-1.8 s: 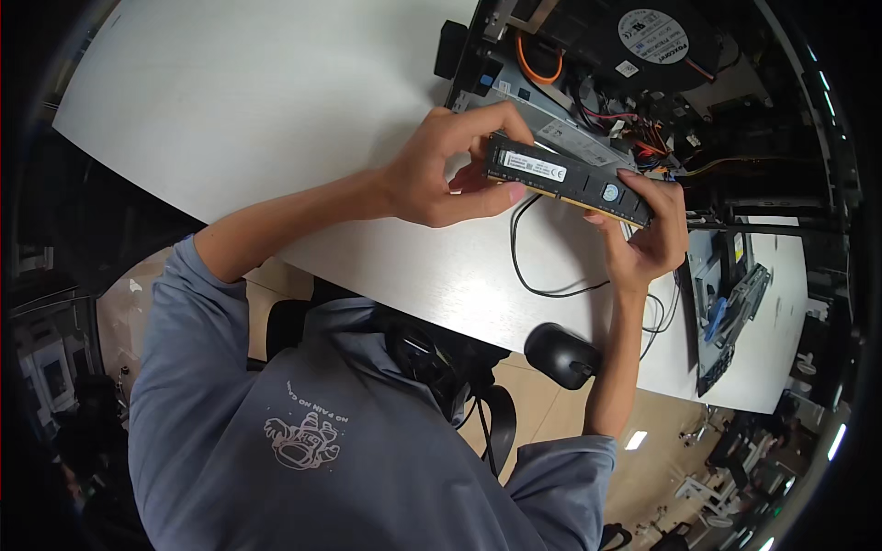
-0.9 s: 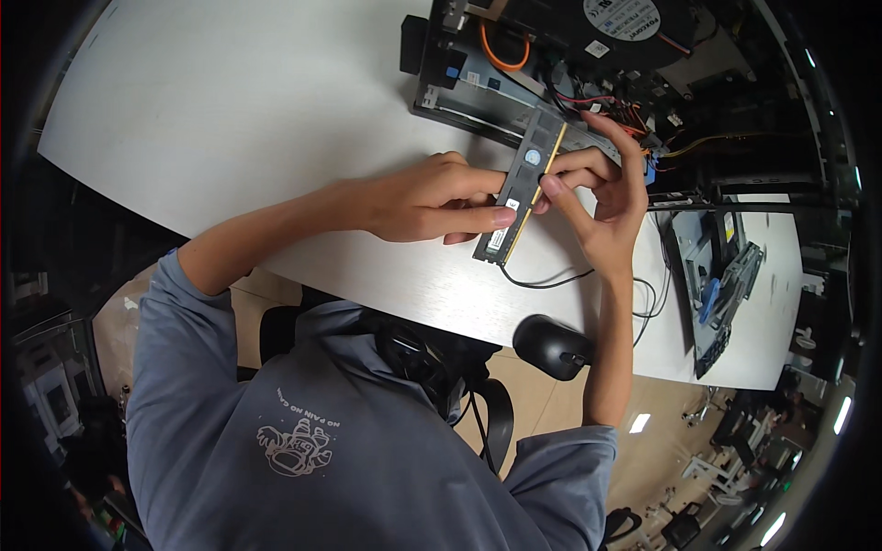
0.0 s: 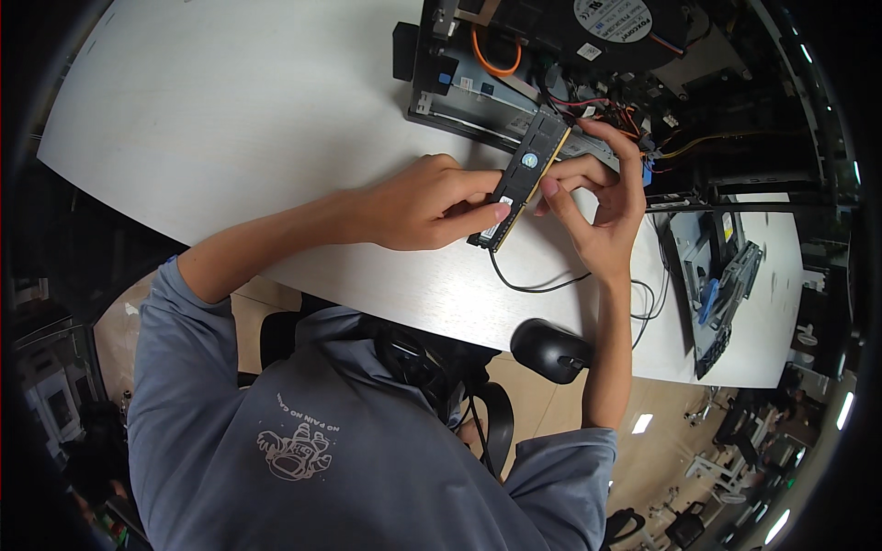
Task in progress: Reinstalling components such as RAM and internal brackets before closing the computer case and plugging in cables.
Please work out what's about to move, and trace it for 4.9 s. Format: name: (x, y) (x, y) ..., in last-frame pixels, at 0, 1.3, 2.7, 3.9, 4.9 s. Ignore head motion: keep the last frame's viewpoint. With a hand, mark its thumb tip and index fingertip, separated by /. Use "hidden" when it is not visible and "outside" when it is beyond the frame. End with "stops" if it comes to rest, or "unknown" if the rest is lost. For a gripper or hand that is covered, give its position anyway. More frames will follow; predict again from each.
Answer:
black RAM stick: (520, 180) (515, 176) (511, 172) (513, 159) (531, 224)
left hand: (501, 211)/(504, 215) (503, 206)/(508, 213) (501, 204)/(527, 205) (504, 189)/(509, 203) (474, 225)/(464, 226)
right hand: (547, 180)/(578, 121) (534, 194)/(562, 124) (527, 189)/(541, 131) (532, 193)/(527, 186) (493, 235)/(525, 209)

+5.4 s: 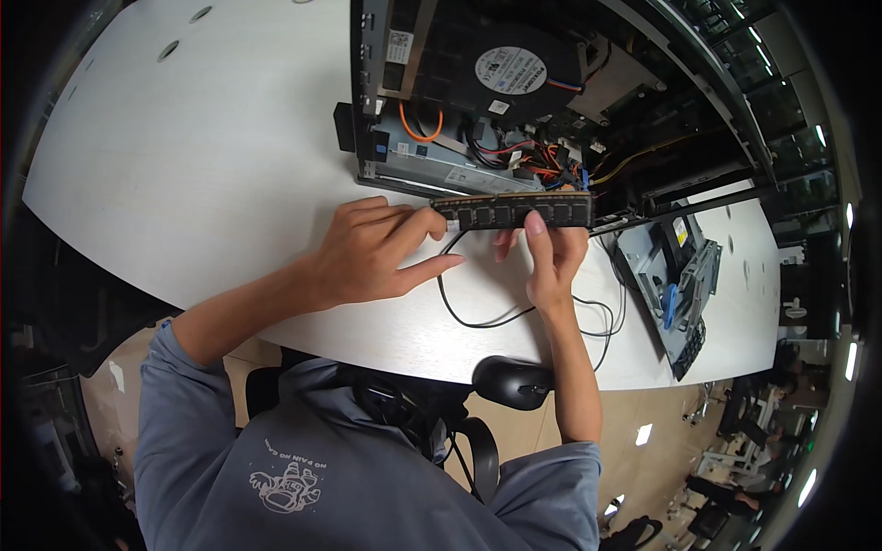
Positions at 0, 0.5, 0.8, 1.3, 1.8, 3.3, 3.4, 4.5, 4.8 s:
black RAM stick: (513, 211) (664, 207) (657, 192) (652, 153) (653, 151) (652, 147) (653, 149) (650, 141) (650, 135)
black wired mouse: (513, 382) (513, 382) (529, 361) (528, 350) stops
left hand: (451, 260)/(430, 240) (509, 409)/(543, 377) (505, 373)/(534, 341) (599, 263)/(591, 282) (597, 177)/(612, 183) (598, 172)/(614, 178) (599, 171)/(614, 178) (601, 169)/(615, 179) (603, 165)/(616, 173)
right hand: (521, 213)/(504, 225) (678, 213)/(660, 203) (661, 195)/(659, 185) (641, 157)/(642, 164) (643, 155)/(649, 156) (646, 151)/(650, 171) (647, 151)/(652, 171) (647, 145)/(653, 167) (647, 136)/(653, 158)

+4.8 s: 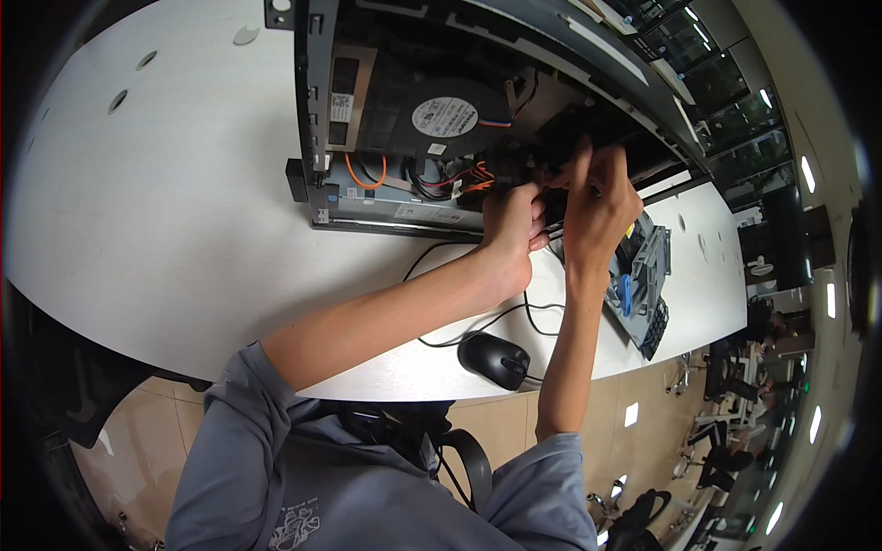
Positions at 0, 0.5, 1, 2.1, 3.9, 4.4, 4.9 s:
left hand: (539, 178)/(553, 183) (542, 175)/(554, 180) (543, 172)/(549, 178) (548, 162)/(549, 171) (534, 157)/(552, 192) stops
right hand: (579, 145)/(586, 164) (575, 140)/(585, 158) (579, 134)/(585, 160) (651, 160)/(697, 176) (656, 121)/(644, 63) (656, 113)/(654, 67) (639, 117)/(638, 60)

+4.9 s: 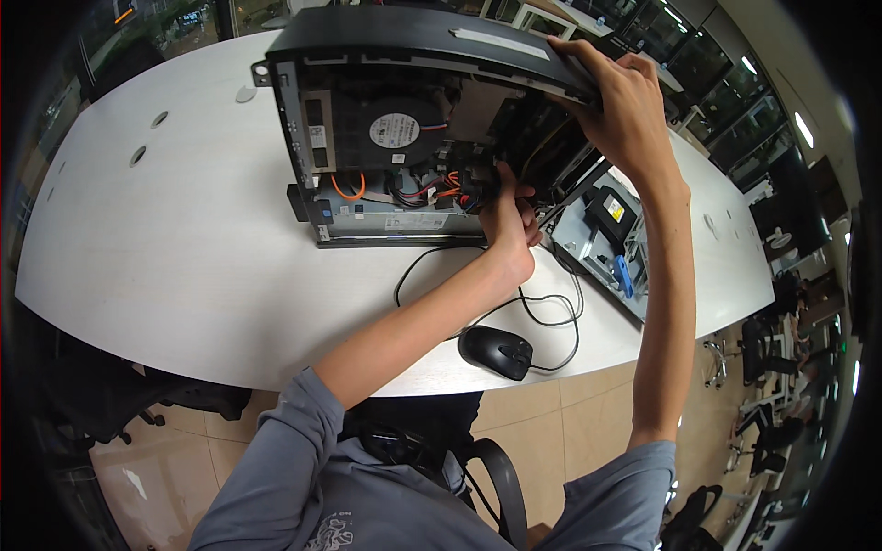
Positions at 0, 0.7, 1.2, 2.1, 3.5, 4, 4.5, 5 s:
metal drive bracket with blue latch: (633, 246) (633, 246) (633, 246) (654, 261) (541, 234) (545, 193) (545, 176) (553, 173)
left hand: (502, 158)/(524, 194) (520, 198)/(518, 250) (406, 259)/(383, 312) unknown
right hand: (581, 96)/(559, 44) (576, 94)/(561, 45) (653, 242)/(682, 238) (628, 281)/(659, 256) (494, 325)/(490, 295) (591, 227)/(582, 222) (591, 207)/(567, 222) (598, 194)/(575, 203)

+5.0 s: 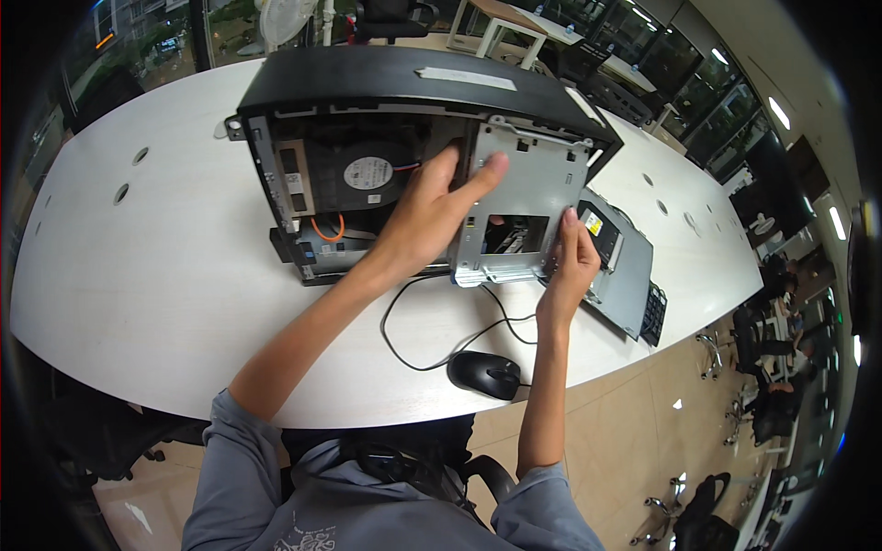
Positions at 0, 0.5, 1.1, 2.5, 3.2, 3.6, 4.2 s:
metal drive bracket with blue latch: (522, 201) (513, 194) (506, 186) (505, 181) stops
left hand: (500, 156)/(492, 182) (481, 149)/(471, 175) (479, 152)/(450, 142) (466, 158)/(452, 153) (464, 153)/(435, 163) (460, 145)/(432, 167) (465, 142)/(434, 172)
right hand: (570, 213)/(548, 224) (561, 201)/(546, 229) (548, 182)/(542, 162) (538, 193)/(530, 179) (532, 186)/(531, 183) stops

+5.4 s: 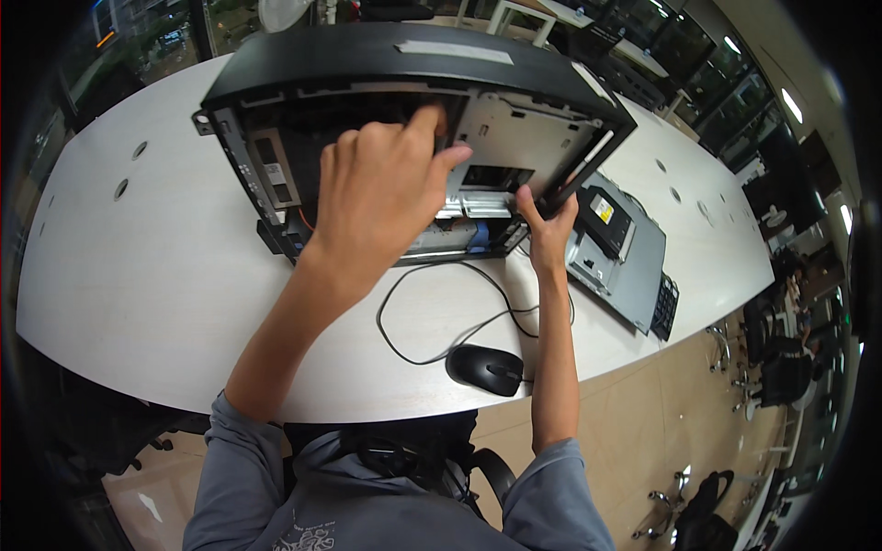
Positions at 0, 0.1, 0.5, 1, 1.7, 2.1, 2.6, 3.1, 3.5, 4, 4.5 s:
metal drive bracket with blue latch: (507, 156) (511, 159) (509, 158) (506, 159) (507, 157) (504, 160) (508, 160) (509, 165) (513, 217) (524, 200) (516, 193)
left hand: (456, 147)/(424, 136) (461, 144)/(422, 134) (472, 143)/(431, 159) (458, 138)/(429, 146) (462, 146)/(429, 145) (457, 141)/(422, 142) (444, 154)/(422, 149) (450, 148)/(412, 162) (478, 205)/(432, 202) (477, 182)/(451, 175) (475, 167)/(443, 161)
right hand: (517, 185)/(534, 172) (520, 186)/(535, 176) (514, 188)/(548, 165) (501, 217)/(492, 208) (488, 216)/(486, 204) (486, 213)/(487, 208) (495, 217)/(493, 213) (501, 221)/(496, 220) (508, 246)/(516, 278) (517, 237)/(520, 269) (549, 261)/(585, 233)

